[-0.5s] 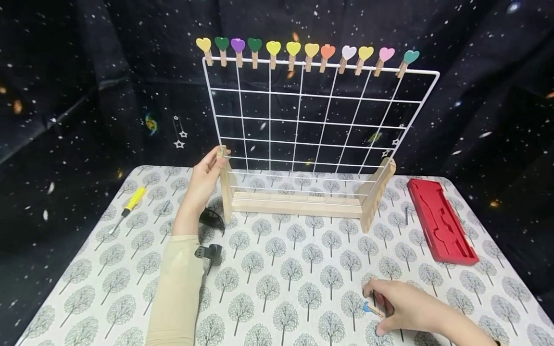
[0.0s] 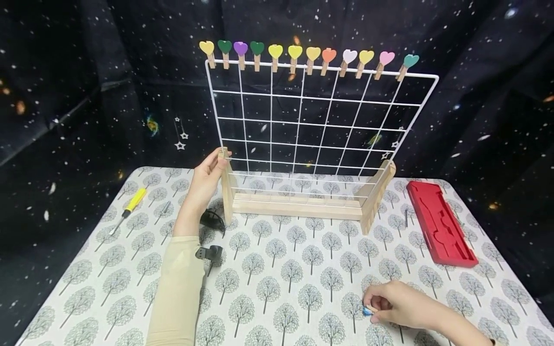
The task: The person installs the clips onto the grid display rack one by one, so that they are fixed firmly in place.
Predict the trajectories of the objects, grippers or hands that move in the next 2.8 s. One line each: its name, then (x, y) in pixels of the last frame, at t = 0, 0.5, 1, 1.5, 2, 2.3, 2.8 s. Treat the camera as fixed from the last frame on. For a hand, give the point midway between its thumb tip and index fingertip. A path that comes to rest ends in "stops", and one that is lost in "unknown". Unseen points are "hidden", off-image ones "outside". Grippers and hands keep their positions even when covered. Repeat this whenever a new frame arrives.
wooden clip with blue heart: (370, 310) (370, 270) (387, 181) (451, 73) (437, 63) (436, 60) (433, 64)
right hand: (362, 310) (360, 269) (377, 180) (436, 78) (432, 59) (431, 55) (424, 65)

